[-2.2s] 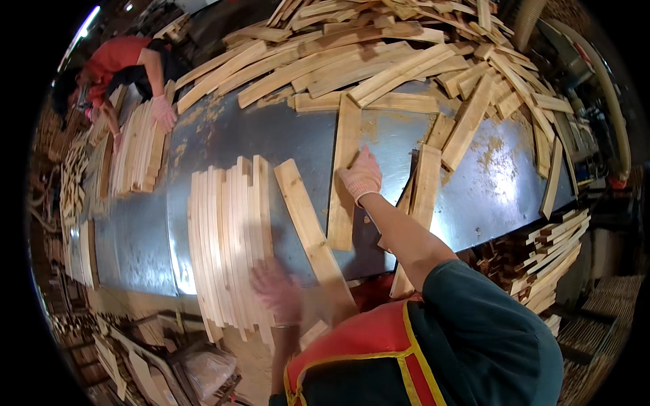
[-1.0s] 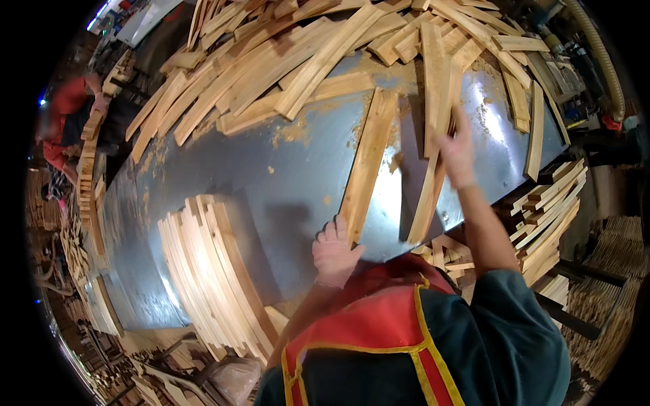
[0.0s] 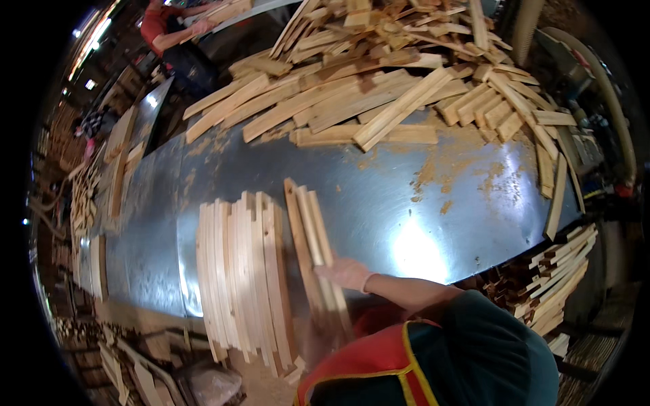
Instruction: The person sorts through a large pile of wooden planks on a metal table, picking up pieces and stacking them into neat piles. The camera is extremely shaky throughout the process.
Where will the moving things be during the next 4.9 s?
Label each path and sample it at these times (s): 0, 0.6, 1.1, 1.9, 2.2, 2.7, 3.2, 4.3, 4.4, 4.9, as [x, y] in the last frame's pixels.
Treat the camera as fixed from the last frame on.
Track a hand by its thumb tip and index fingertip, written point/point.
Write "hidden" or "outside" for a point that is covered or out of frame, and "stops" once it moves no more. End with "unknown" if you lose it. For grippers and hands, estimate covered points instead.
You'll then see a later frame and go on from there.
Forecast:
wide tan plank: [303, 254] [317, 193] outside hidden hidden hidden hidden hidden hidden hidden
bunch of wooden planks: [485, 107] [485, 107] [485, 107] [501, 136] [457, 194] [358, 243] [314, 243] [311, 246] [311, 246] hidden
yellowish wooden plank: hidden hidden hidden hidden [425, 203] [425, 203] [425, 203] [423, 212] [421, 212] [331, 213]
left hand: [335, 327]/[317, 308] [346, 280]/[339, 261] outside [486, 162]/[480, 159] [428, 262]/[412, 249] [370, 334]/[351, 325] [340, 309]/[311, 296] [344, 315]/[326, 300] [331, 312]/[320, 298] [349, 282]/[323, 263]
right hand: [316, 269]/[333, 255] [338, 256]/[329, 242] [500, 160]/[498, 157] [507, 136]/[513, 139] [468, 207]/[462, 203] [380, 276]/[374, 267] [333, 288]/[334, 283] [423, 238]/[399, 216] [428, 238]/[403, 219] [329, 232]/[340, 220]

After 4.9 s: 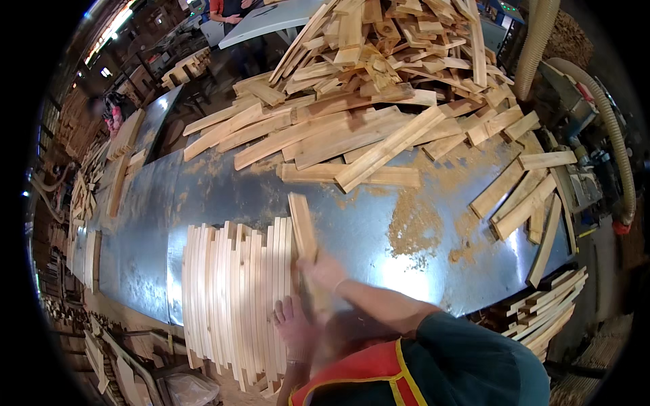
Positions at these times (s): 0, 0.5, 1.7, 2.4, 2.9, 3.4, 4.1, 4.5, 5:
yellowish wooden plank: [308, 249] [293, 285] hidden hidden hidden hidden hidden hidden hidden
pale wooden plank: [350, 140] [344, 145] [310, 263] [300, 271] hidden hidden hidden hidden hidden
long tan plank: hidden hidden [391, 219] [351, 253] [311, 266] hidden hidden hidden hidden
pair of pale planks: [390, 148] [390, 148] [390, 148] [390, 148] [372, 249] [310, 267] hidden hidden hidden
flat wooden plank: [350, 175] [350, 175] [350, 175] [350, 175] [350, 175] [355, 220] [304, 269] hidden hidden
broad wooden plank: hidden hidden [432, 255] [432, 255] [432, 255] [432, 255] [432, 255] [443, 250] [434, 230]
knotted pale planks: hidden hidden [532, 214] [532, 214] [532, 214] [532, 214] [532, 214] [536, 217] [494, 216]
left hand: [318, 316]/[295, 296] [293, 316]/[277, 308] [320, 310]/[298, 287] [311, 315]/[287, 297] [315, 315]/[300, 294] [320, 327]/[305, 304] [311, 315]/[297, 298] [408, 257]/[417, 236] [407, 266]/[402, 259]
right hand: [300, 270]/[314, 258] [374, 128]/[380, 118] [338, 331]/[338, 318] [363, 301]/[369, 291] [399, 292]/[408, 267] [357, 254]/[363, 239] [368, 280]/[371, 277] [527, 219]/[540, 212] [492, 222]/[484, 206]

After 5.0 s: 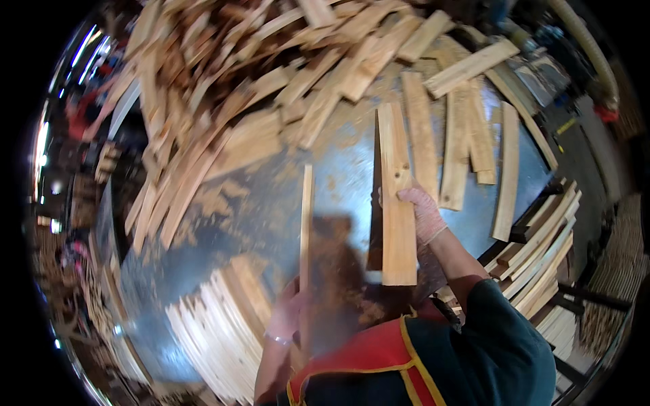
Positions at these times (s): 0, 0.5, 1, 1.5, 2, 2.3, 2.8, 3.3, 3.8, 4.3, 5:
broad wooden plank: [306, 259] [254, 322] [248, 326] hidden hidden hidden hidden hidden hidden hidden hidden
knotted pale planks: [397, 193] [281, 304] [305, 313] [236, 306] hidden hidden hidden hidden hidden hidden hidden
tan wooden plank: hidden hidden hidden [261, 293] [261, 293] [261, 293] [261, 293] [260, 297] [259, 297] [263, 306] hidden
long wooden plank: [421, 137] [421, 137] [421, 137] [421, 137] [423, 144] [387, 179] [327, 244] [321, 276] [276, 283] [285, 295] hidden
narrow wooden plank: [456, 147] [456, 147] [456, 147] [456, 147] [456, 147] [456, 147] [413, 201] [333, 274] [286, 276] hidden hidden
left hand: [310, 291]/[310, 280] [308, 348]/[295, 335] [306, 360]/[287, 346] [296, 354]/[284, 335] [180, 69]/[172, 70] [361, 231]/[360, 221] [349, 281]/[344, 270] [330, 329]/[316, 317] [304, 340]/[282, 330] [309, 338]/[289, 323] [284, 332]/[264, 322]
right hand: [399, 199]/[389, 174] [291, 326]/[297, 304] [306, 320]/[308, 303] [302, 305]/[304, 290] [411, 171]/[428, 149] [402, 193]/[405, 169] [411, 222]/[422, 195] [331, 290]/[332, 264] [294, 315]/[294, 293] [290, 311]/[294, 286] [315, 222]/[313, 217]

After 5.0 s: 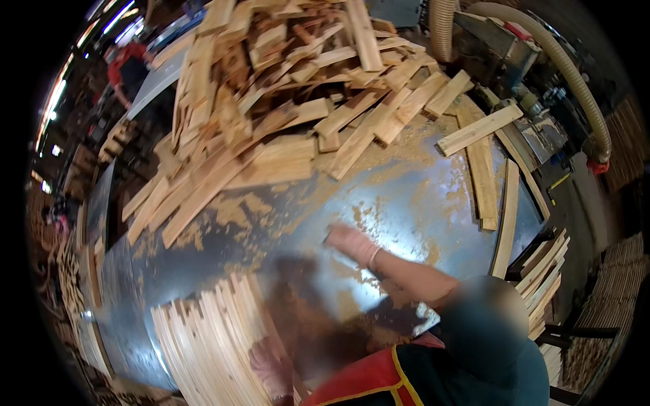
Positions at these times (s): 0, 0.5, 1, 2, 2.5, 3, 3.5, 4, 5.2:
rough broken plank: [411, 108] [431, 97] [408, 50] [404, 46] stops
smooth wooden plank: hidden [401, 125] [401, 125] [389, 168] [389, 172] [391, 207] [350, 246] [283, 322] hidden
pair of light planks: [448, 93] [448, 93] [448, 93] [453, 99] [456, 117] [402, 223] [367, 265] [291, 318] hidden
yellowish wide planks: [482, 173] [482, 173] [482, 173] [482, 173] [482, 173] [484, 175] [399, 251] [300, 312] hidden
slim wooden plank: [507, 218] [507, 218] [507, 218] [507, 218] [507, 218] [507, 218] [507, 218] [507, 218] [385, 217]
left hand: [283, 352]/[263, 339] [353, 282]/[344, 251] [371, 276]/[365, 249] [390, 240]/[376, 202] [384, 236]/[366, 210] [376, 249]/[387, 248] [350, 315]/[350, 297] [332, 371]/[299, 356] [415, 275]/[405, 237]
right hand: [334, 249]/[332, 244] [405, 116]/[404, 120] [409, 55]/[403, 57] [445, 93]/[466, 90] [451, 124]/[462, 118] [476, 181]/[493, 179] [393, 278]/[401, 255] [306, 346]/[320, 315] [528, 199]/[537, 187]

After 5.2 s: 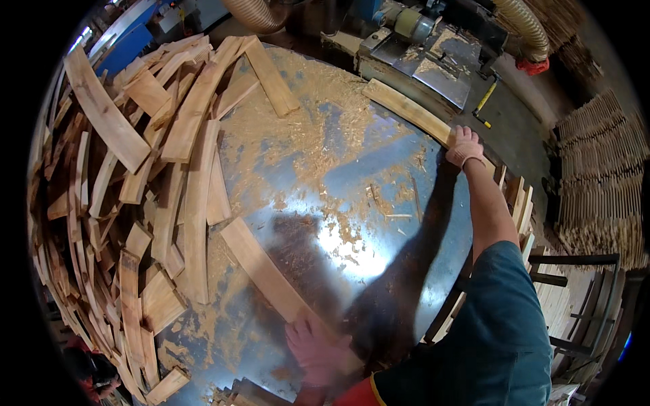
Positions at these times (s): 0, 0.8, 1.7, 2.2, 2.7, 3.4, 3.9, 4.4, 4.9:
row of stacked pale planks: [244, 396] [244, 396] [244, 396] [244, 396] [244, 396] [244, 396] [244, 396] [244, 396] [286, 362]
slim wooden plank: [279, 289] [284, 317] [281, 354] hidden hidden hidden hidden hidden hidden
bark-edged yellow plank: [432, 124] [342, 238] [279, 401] [41, 222] [63, 304] hidden hidden hidden hidden
several tan planks: hidden hidden outside outside outside [146, 382] [193, 384] [258, 377] [258, 377]
thin wooden plank: hidden hidden hidden hidden hidden hidden [204, 352] [325, 355] outside
left hand: [344, 340]/[307, 316] [310, 383]/[291, 367] outside outside outside outside outside outside outside
right hand: [450, 152]/[456, 128] [355, 281]/[337, 262] outside unknown

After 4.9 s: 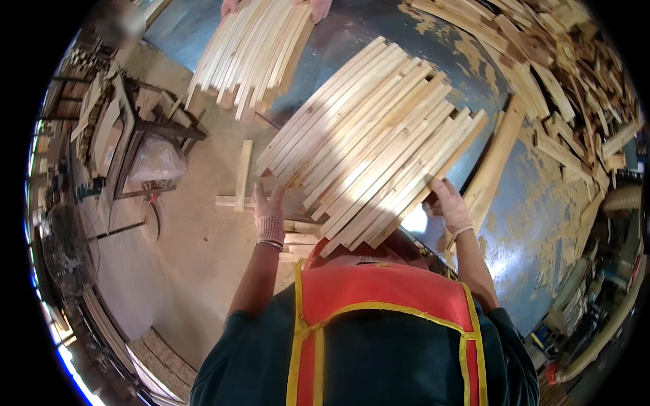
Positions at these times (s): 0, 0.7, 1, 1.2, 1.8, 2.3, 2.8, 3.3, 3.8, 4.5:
row of stacked pale planks: [366, 147] [352, 117] [297, 75] [282, 58] [287, 60] outside [295, 60] [278, 55] [248, 28] [263, 8]
thin wooden plank: [439, 175] [435, 136] hidden hidden hidden hidden hidden hidden hidden hidden
left hand: [280, 186]/[260, 175] [273, 148]/[276, 151] [233, 112]/[237, 116] [219, 104]/[224, 109] [278, 55]/[277, 55] outside [253, 56]/[261, 41] [212, 57]/[214, 58] [248, 32]/[244, 19] [282, 37]/[279, 28]
right hand: [432, 180]/[433, 185] [397, 152]/[410, 153] [326, 96]/[333, 117] [301, 71]/[324, 85] [320, 53]/[348, 61] outside [325, 89]/[336, 64] [289, 75]/[332, 73] [248, 58]/[272, 58] outside

